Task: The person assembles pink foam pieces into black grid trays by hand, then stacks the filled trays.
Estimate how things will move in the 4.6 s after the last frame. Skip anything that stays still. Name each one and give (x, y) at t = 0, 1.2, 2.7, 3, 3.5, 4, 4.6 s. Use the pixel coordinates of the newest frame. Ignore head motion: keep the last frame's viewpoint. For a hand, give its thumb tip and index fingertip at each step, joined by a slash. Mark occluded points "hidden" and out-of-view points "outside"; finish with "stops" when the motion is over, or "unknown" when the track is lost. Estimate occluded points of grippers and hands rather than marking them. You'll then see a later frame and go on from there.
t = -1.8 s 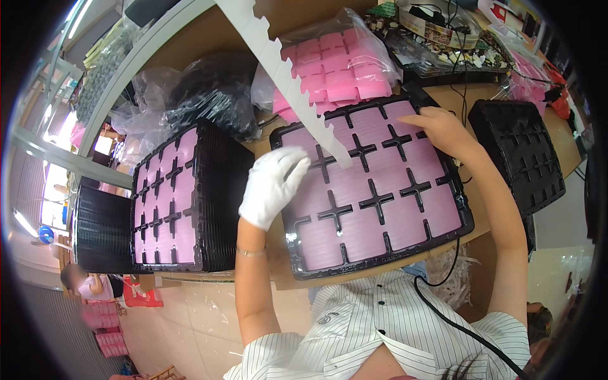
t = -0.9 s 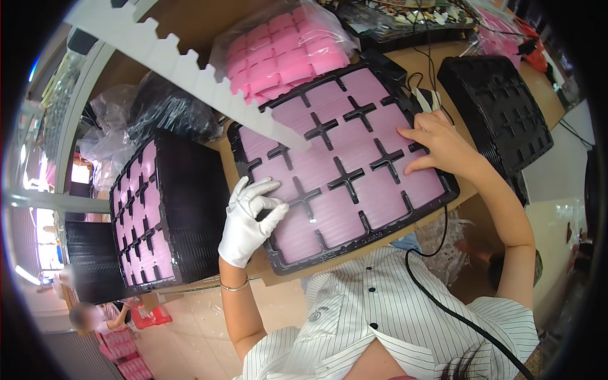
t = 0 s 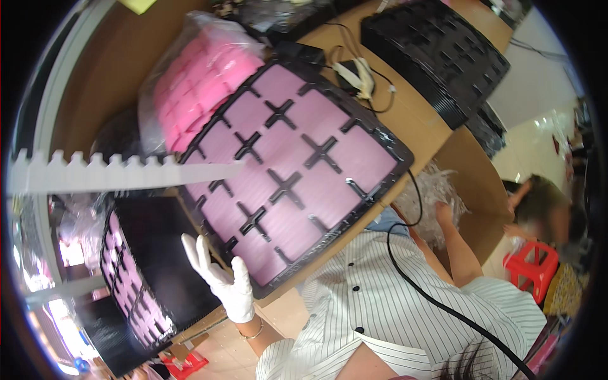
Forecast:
black grid tray with pink foam: (285, 171) (200, 230) (143, 282) (128, 293) stops
white notched tape strip: (119, 176) (119, 176) (119, 176) (119, 176) (112, 178) (107, 174) (93, 213)
small white tape tab: hidden hidden hidden hidden hidden (193, 219) (214, 175)
left hand: (240, 254)/(199, 237) (148, 311)/(126, 299) (122, 310)/(115, 304) (90, 291)/(81, 289) (154, 199)/(153, 189) (172, 211)/(177, 198) (155, 240)/(167, 234)
right hand: (434, 202)/(434, 203) (400, 69)/(367, 62) (340, 59)/(308, 70) (229, 135)/(201, 107) (196, 217)/(199, 202) (200, 222)/(213, 205) (210, 183)/(220, 166)

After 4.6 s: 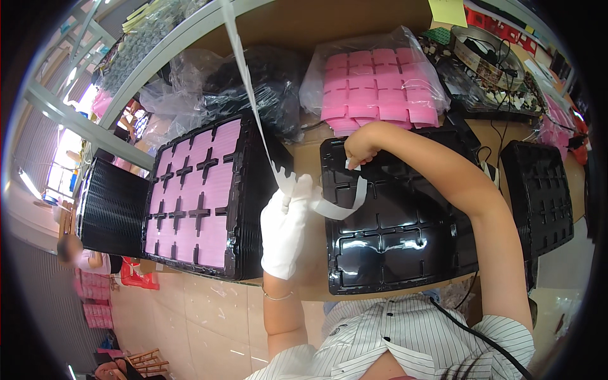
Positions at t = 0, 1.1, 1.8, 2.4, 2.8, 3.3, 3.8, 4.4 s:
white notched tape strip: (253, 103) (327, 102) (347, 114) (340, 119) (339, 103) (346, 85) (325, 80) (345, 78)
tape backing scrap: hidden hidden hidden (384, 209) (394, 216) (411, 214) (510, 242) hidden
small white tape tab: hidden hidden (377, 225) (358, 262) stops
left hand: (302, 181)/(308, 183) (363, 185)/(363, 181) (368, 197)/(367, 195) (354, 171)/(359, 168) (365, 172)/(365, 166) (395, 176)/(392, 169) (382, 179)/(375, 169) (331, 160)/(334, 149)
right hand: (345, 169)/(362, 163) (385, 230)/(390, 223) (379, 218)/(393, 217) (359, 261)/(368, 249) (463, 242)/(473, 234) (442, 211)/(437, 199) (525, 249)/(523, 241) (513, 257)/(517, 254)

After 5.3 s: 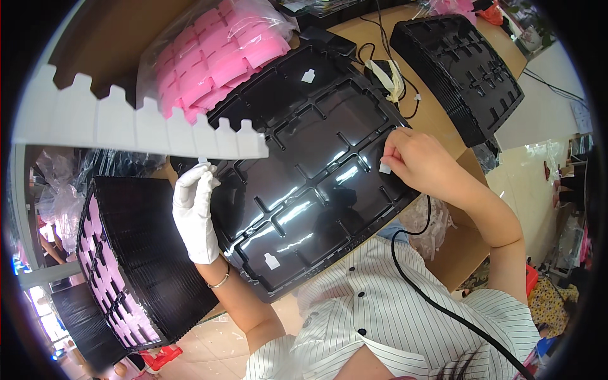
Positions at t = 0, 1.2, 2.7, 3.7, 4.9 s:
small white tape tab: (309, 76) (311, 76) (310, 79) (304, 60) hidden
left hand: (209, 177)/(207, 166) (214, 178)/(214, 169) (210, 181)/(210, 174) (198, 183)/(196, 174) (187, 182)/(181, 173)
right hand: (388, 164)/(397, 157) (316, 65)/(314, 60) (313, 74)/(319, 73) (309, 58)/(309, 57) (217, 148)/(219, 139)

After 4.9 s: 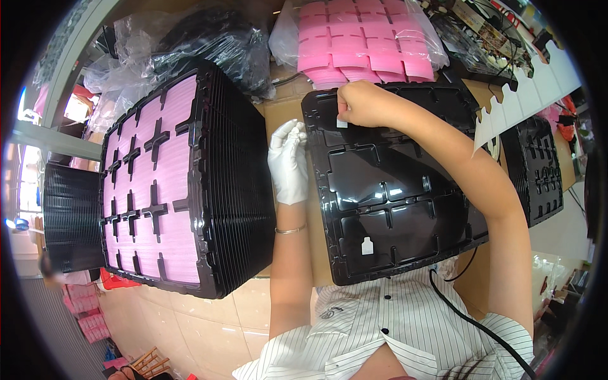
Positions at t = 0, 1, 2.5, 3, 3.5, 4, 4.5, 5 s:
pink foam sheet: hidden hidden hidden hidden hidden (374, 37) (358, 36) (352, 31)
small white tape tab: (368, 246) (368, 246) (366, 245) (397, 276) hidden hidden hidden hidden
left hand: (294, 131)/(292, 119) (295, 128)/(292, 118) (295, 128)/(292, 116) (291, 130)/(288, 119) (291, 126)/(286, 115) (330, 69)/(330, 60) (351, 70)/(352, 64) (394, 88)/(393, 88)
right hand: (342, 118)/(348, 112) (372, 129)/(371, 128) (368, 239)/(373, 233) (419, 267)/(424, 259) (488, 259)/(488, 263) (422, 78)/(421, 72) (381, 67)/(382, 60) (371, 63)/(378, 57)

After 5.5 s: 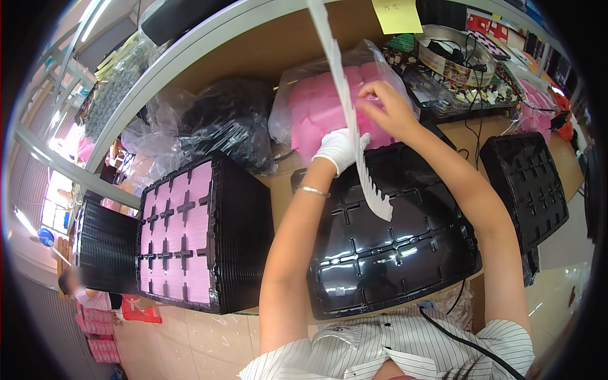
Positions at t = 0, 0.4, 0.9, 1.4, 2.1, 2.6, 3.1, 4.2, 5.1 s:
black grid tray: (388, 228) (388, 228) (388, 228) (388, 228) (388, 228) (388, 228) (388, 228) (388, 228) (331, 217)
pink foam sheet: (337, 112) (351, 118) (398, 204) (400, 202) (382, 228) (382, 228) (385, 229) (385, 229) (333, 223)
left hand: (366, 137)/(351, 130) (273, 145)/(287, 151) (309, 224)/(333, 235) (335, 243)/(328, 225) (331, 303)/(333, 292) (327, 300)/(329, 288) (311, 284)/(311, 279) (336, 261)/(328, 231) (239, 283)/(213, 250)
right hand: (357, 108)/(364, 93) (414, 140)/(407, 133) (463, 239)/(452, 238) (460, 237)/(453, 230) (463, 254)/(452, 254) (463, 255)/(455, 247) (466, 259)/(461, 244) (446, 242)/(439, 205) (491, 234)/(479, 201)

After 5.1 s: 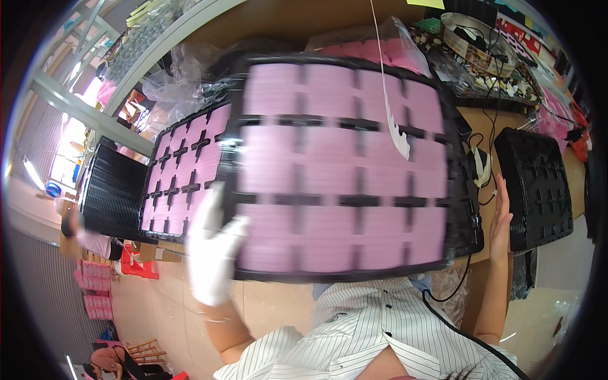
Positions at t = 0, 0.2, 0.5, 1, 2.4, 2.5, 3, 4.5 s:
black grid tray: (340, 169) (223, 174) (185, 182) (179, 177) (182, 173) stops
pink foam sheet: (342, 169) (218, 174) (183, 182) (178, 177) (181, 173) stops
white notched tape strip: (385, 85) (385, 85) (385, 85) (385, 85) (287, 79) (272, 83) (264, 89) (263, 92)
left hand: (239, 220)/(218, 187) (142, 210)/(139, 194) (137, 210)/(137, 205) (136, 211)/(134, 204) (318, 151)/(320, 153) (300, 154)/(305, 156) (282, 153)/(287, 161) (282, 153)/(288, 162)
right hand: (497, 214)/(487, 182) (500, 213)/(491, 183) (501, 203)/(489, 176) (508, 200)/(496, 175) (349, 166)/(349, 163) (335, 167)/(329, 160) (336, 147)/(342, 141) (394, 180)/(392, 178)

